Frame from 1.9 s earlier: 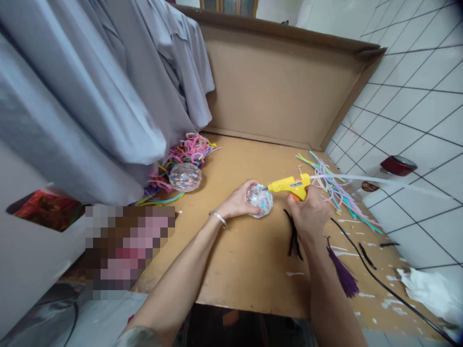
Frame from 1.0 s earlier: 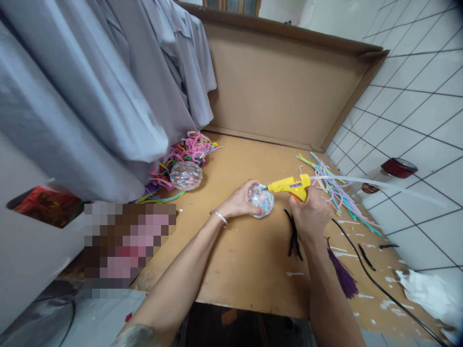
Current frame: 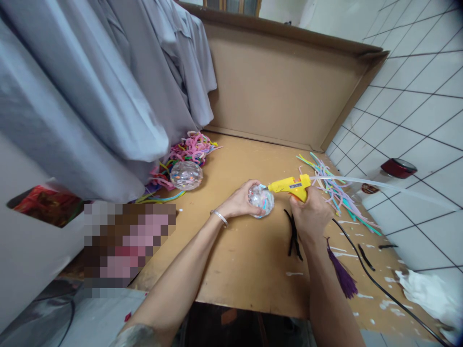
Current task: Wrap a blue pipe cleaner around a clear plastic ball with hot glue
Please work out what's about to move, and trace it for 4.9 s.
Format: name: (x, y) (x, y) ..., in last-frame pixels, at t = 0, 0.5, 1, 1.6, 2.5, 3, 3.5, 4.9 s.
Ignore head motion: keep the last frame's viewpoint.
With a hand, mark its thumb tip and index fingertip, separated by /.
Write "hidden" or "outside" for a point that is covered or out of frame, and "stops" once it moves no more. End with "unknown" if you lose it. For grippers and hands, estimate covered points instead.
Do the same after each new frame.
yellow hot glue gun: (292, 185) (293, 185) (292, 185) (293, 185) (292, 185) (296, 184) (296, 195) (304, 207)
right hand: (296, 195)/(300, 193) (297, 195)/(301, 192) (296, 195)/(301, 192) (296, 195)/(301, 193) (298, 195)/(301, 193) (296, 194)/(302, 191) (293, 198)/(301, 201) (274, 196)/(269, 196)

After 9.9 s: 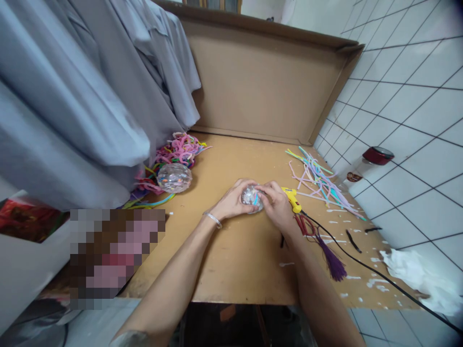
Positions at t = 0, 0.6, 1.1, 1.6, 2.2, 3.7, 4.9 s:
yellow hot glue gun: (292, 199) (292, 199) (292, 199) (292, 199) (281, 191) (284, 184) (283, 184)
right hand: (260, 193)/(252, 190) (259, 193)/(253, 190) (260, 194)/(253, 189) (268, 195)/(255, 187) (285, 187)/(286, 184) (284, 190)/(290, 187) (287, 190)/(290, 191)

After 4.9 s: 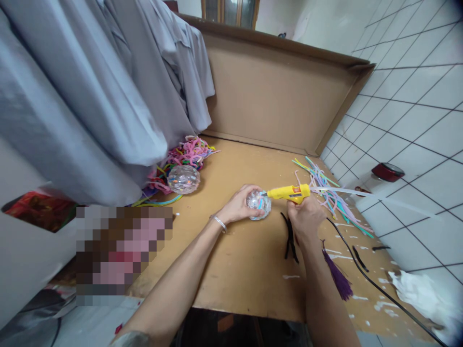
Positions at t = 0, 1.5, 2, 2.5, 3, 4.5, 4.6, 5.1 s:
yellow hot glue gun: (291, 194) (291, 193) (290, 193) (292, 193) (294, 192) (298, 208) stops
right hand: (293, 200)/(297, 201) (293, 199)/(295, 202) (293, 200)/(294, 201) (294, 199)/(296, 201) (288, 195)/(297, 197) (275, 208)/(263, 197) stops

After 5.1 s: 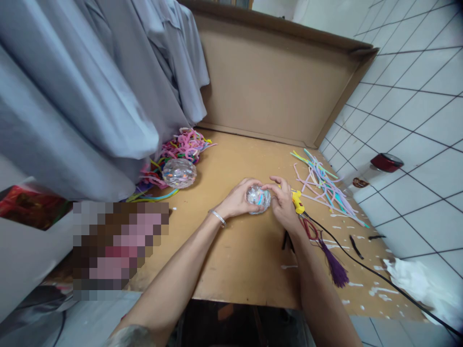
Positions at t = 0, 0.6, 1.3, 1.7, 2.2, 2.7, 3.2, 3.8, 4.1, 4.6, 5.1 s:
left hand: (262, 209)/(263, 187) (263, 207)/(262, 186) (263, 201)/(262, 186) stops
right hand: (275, 199)/(260, 190) (273, 200)/(259, 190) (271, 198)/(259, 189) (269, 197)/(260, 189) (268, 195)/(258, 189) (267, 194)/(260, 187) (270, 200)/(259, 189) (270, 200)/(258, 189) (270, 199)/(259, 189) (271, 196)/(261, 187) (265, 192)/(266, 195)

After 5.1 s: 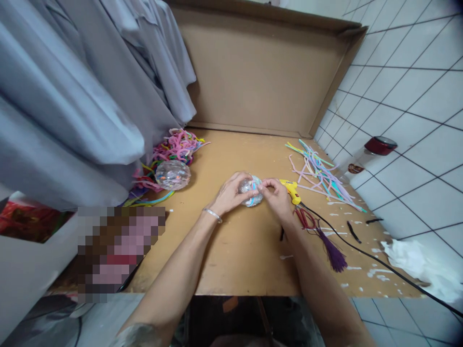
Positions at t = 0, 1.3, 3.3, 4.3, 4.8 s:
loose light blue pipe cleaner: hidden hidden hidden (315, 162) (339, 136)
left hand: (257, 193)/(254, 181) (253, 201)/(246, 185) (250, 194)/(241, 181) (253, 198)/(247, 185) (254, 199)/(248, 185)
right hand: (260, 186)/(261, 189) (256, 191)/(250, 184) (339, 164)/(341, 166) (322, 174)/(323, 170) (361, 148)/(359, 144)

